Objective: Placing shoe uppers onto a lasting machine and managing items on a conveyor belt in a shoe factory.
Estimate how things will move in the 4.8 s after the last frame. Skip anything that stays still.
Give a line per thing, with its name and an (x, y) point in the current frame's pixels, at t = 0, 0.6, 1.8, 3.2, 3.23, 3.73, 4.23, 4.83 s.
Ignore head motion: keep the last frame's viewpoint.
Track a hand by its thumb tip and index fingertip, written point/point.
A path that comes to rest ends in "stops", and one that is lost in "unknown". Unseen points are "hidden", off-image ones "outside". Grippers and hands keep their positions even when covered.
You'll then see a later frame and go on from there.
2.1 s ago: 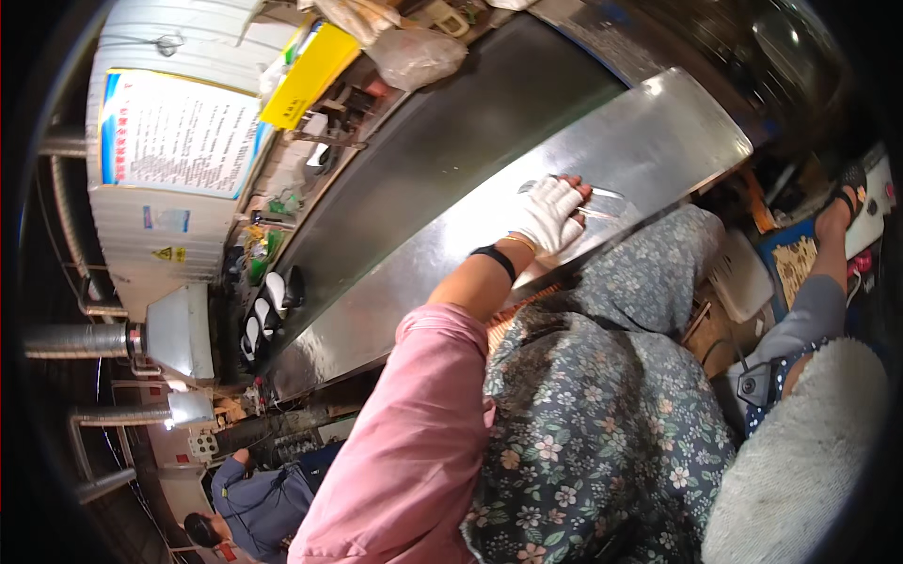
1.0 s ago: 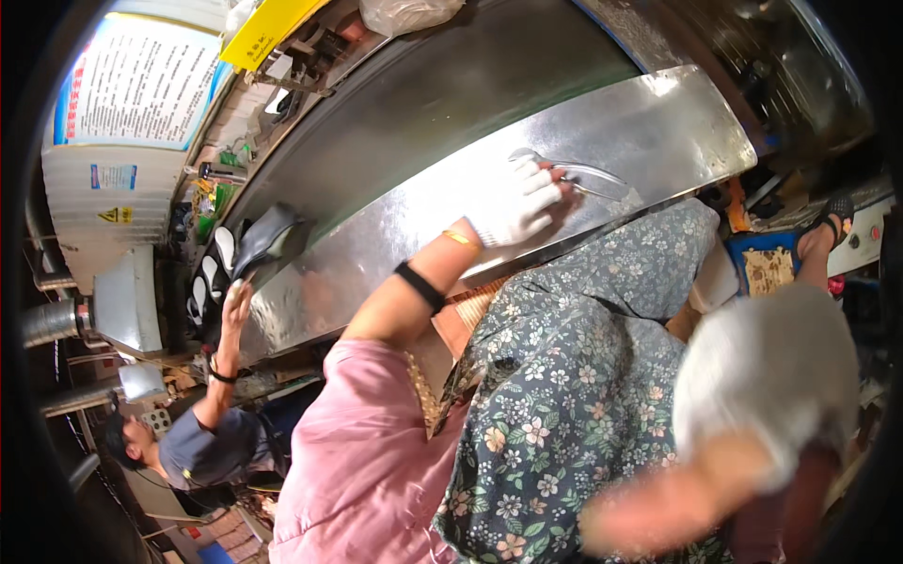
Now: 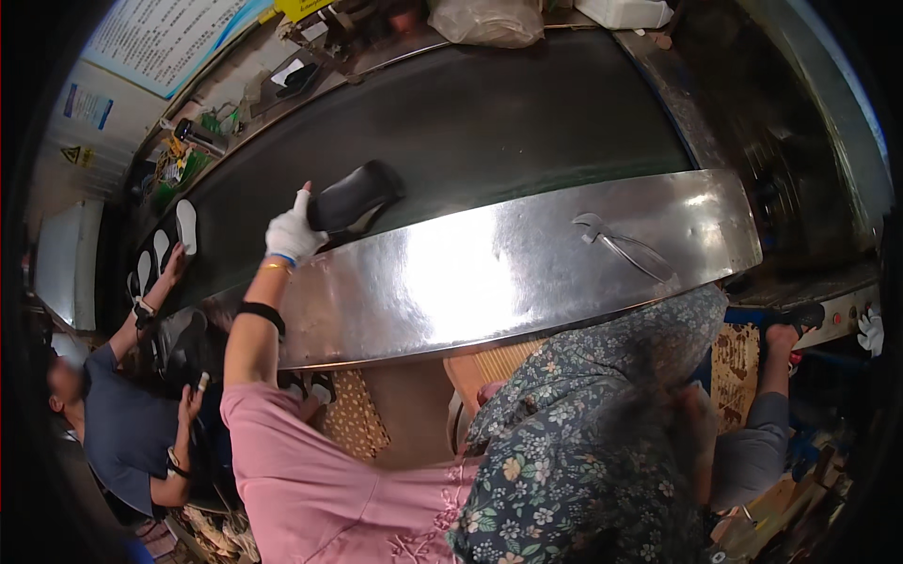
black shoe on a last with white insole: (350, 200) (636, 267) (824, 453) (774, 510) (772, 509) (785, 459) (795, 450) (795, 445)
left hand: (324, 242)/(308, 188) (444, 257)/(468, 222) (716, 368)/(735, 323) (687, 314)/(691, 300) (688, 315)/(692, 300) (691, 305)/(670, 297) (658, 331)/(647, 301) (714, 312)/(713, 300)
right hand: (692, 392)/(676, 399) (695, 390)/(702, 363) (726, 355)/(732, 329) (688, 372)/(682, 369) (679, 377)/(672, 372) (675, 346)/(695, 331) (673, 347)/(703, 334) (724, 315)/(711, 305)

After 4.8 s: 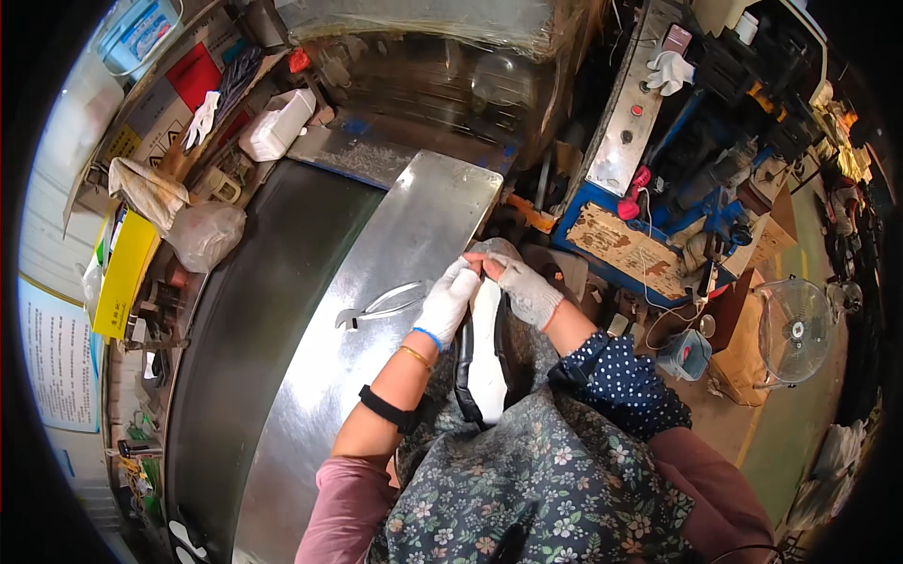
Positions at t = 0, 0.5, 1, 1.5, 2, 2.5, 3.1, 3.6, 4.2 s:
black shoe on a last with white insole: (484, 350) (483, 347) (479, 347) (486, 305) (793, 149) (798, 156) (788, 122) hidden hidden
black shoe on a last with white insole: hidden hidden hidden hidden hidden hidden hidden (206, 470) (217, 451)
left hand: (474, 271)/(478, 258) (465, 278)/(468, 266) (464, 284)/(456, 266) (447, 281)/(438, 260) (510, 378)/(508, 366) (518, 370)/(519, 344) (515, 367)/(516, 349) (387, 366)/(387, 362) (230, 451)/(229, 469)
right hand: (486, 262)/(470, 268) (491, 265)/(470, 264) (485, 276)/(470, 262) (506, 352)/(502, 284) (763, 173)/(780, 153) (756, 172)/(768, 154) (750, 135)/(762, 126) (754, 115)/(760, 87) (575, 326)/(581, 309)

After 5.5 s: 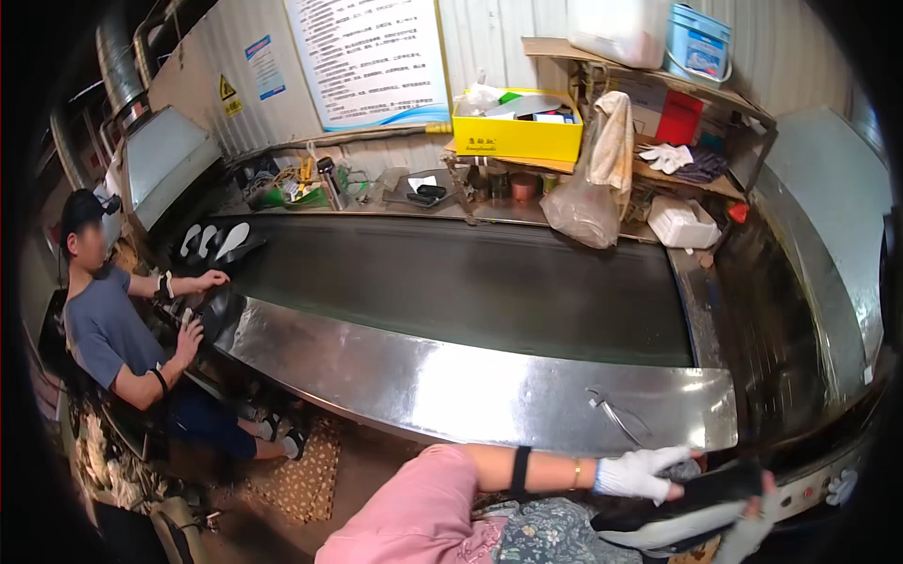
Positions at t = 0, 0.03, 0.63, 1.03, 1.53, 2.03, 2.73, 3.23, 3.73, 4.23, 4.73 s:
black shoe on a last with white insole: hidden hidden hidden hidden hidden hidden hidden hidden (782, 527) (674, 545) (598, 541)
black shoe on a last with white insole: (680, 513) (670, 514) (678, 500) (678, 519) (682, 523) (684, 505) (700, 471) (653, 451) (662, 465) (672, 482) (683, 501)
left hand: (671, 495)/(687, 459) (670, 502)/(694, 460) (685, 477)/(697, 445) (659, 489)/(669, 467) (652, 484)/(667, 465) (654, 465)/(637, 458) (615, 471)/(616, 460) (584, 471)/(589, 465) (743, 489)/(758, 465) (677, 537)/(684, 521) (640, 487)/(646, 484)
right hand: (737, 496)/(766, 467) (726, 496)/(751, 469) (664, 513)/(670, 502) (652, 510)/(635, 517) (643, 529)/(638, 527) (639, 505)/(653, 502) (725, 488)/(713, 482) unknown

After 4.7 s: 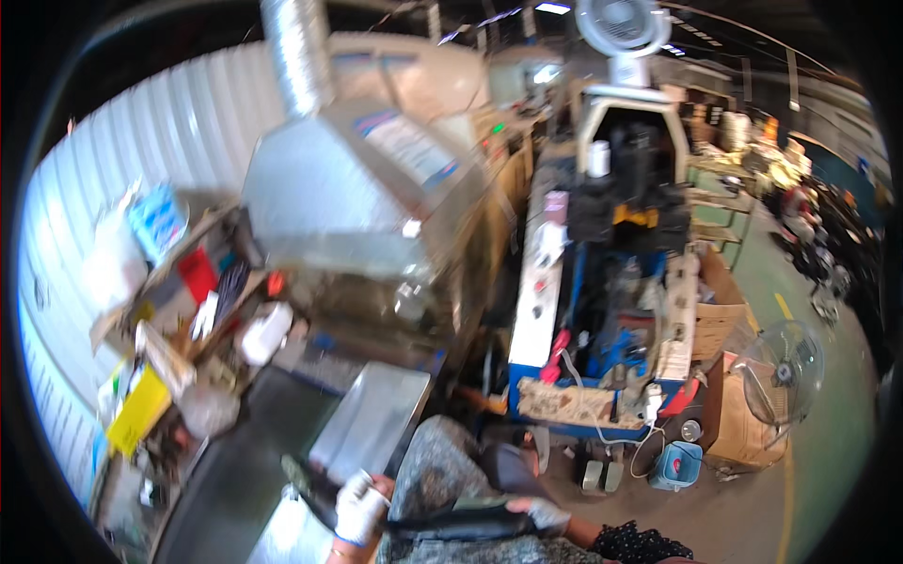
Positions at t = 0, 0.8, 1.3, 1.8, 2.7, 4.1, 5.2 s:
black shoe on a last with white insole: (463, 523) (385, 332) stops
black shoe on a last with white insole: (319, 496) (314, 490) (377, 440) (484, 398) (640, 263) (635, 280) (635, 280)
black shoe on a last with white insole: hidden hidden (212, 545) (212, 545) (212, 545) (212, 545) (208, 521)
left hand: (383, 494)/(385, 488) (304, 488)/(299, 485) (375, 441)/(378, 439) (446, 488)/(448, 466) (451, 515)/(446, 501) (439, 521)/(436, 508) (231, 549)/(211, 547)
right hand: (502, 505)/(487, 510) (346, 501)/(343, 485) (411, 478)/(403, 435) (529, 436)/(522, 394) (623, 300)/(634, 272) (388, 485)/(364, 477) (457, 489)/(453, 487)

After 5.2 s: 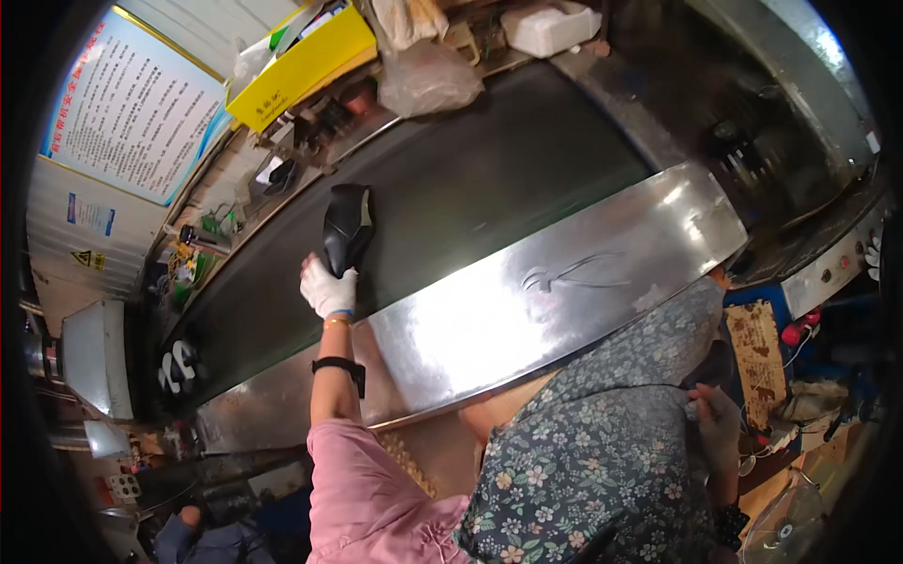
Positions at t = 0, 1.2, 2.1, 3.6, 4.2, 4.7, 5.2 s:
black shoe on a last with white insole: hidden hidden hidden hidden hidden (859, 361) (659, 401)
black shoe on a last with white insole: (346, 230) (735, 413) (692, 395) (673, 367) (598, 304) (586, 304) (586, 304)
left hand: (355, 271)/(328, 262) (715, 359)/(727, 307) (686, 345)/(687, 316) (654, 369)/(631, 338) (590, 400)/(591, 376) (693, 386)/(701, 353) (682, 378)/(677, 367)
right hand: (704, 401)/(699, 391) (729, 348)/(733, 316) (678, 366)/(673, 376) (687, 363)/(704, 342) unknown

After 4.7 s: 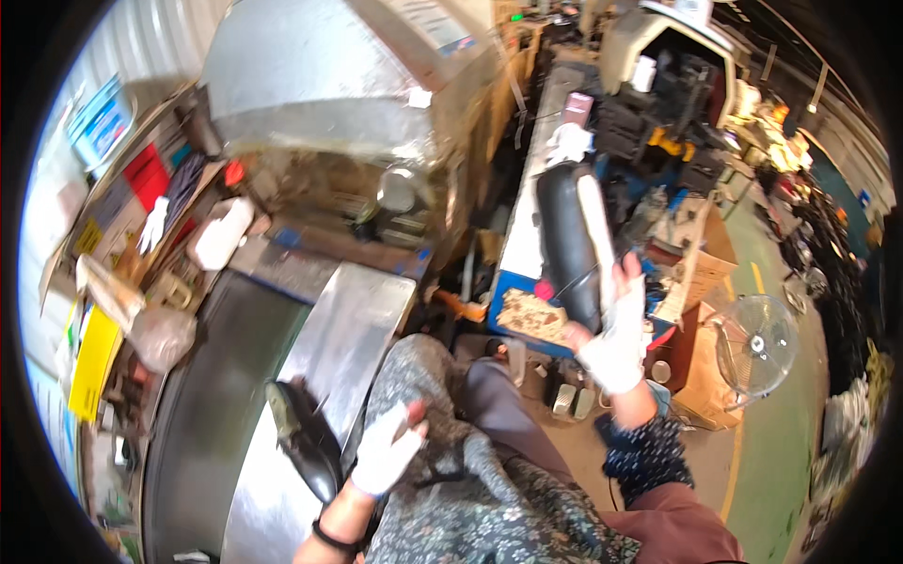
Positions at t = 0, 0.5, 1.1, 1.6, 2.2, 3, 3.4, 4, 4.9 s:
black shoe on a last with white insole: (576, 247) (419, 458) (396, 261) (382, 231) stops
black shoe on a last with white insole: (305, 440) (305, 440) (302, 440) (471, 318) (682, 190) hidden hidden hidden (689, 169)
black shoe on a last with white insole: hidden (186, 548) (186, 548) (186, 548) (186, 548) (186, 548) (185, 545) (179, 495) (396, 440)
left hand: (417, 432)/(409, 404) (387, 438)/(394, 430) (310, 437)/(282, 424) (401, 460)/(394, 422) (400, 473)/(402, 457) (329, 465)/(323, 455) (223, 535)/(217, 549) (212, 512)/(206, 506) (392, 404)/(363, 372)
right hand: (569, 328)/(616, 265) (445, 414)/(422, 407) (389, 286)/(402, 269) (511, 354)/(512, 293) (679, 215)/(684, 188) (663, 185)/(672, 163) unknown

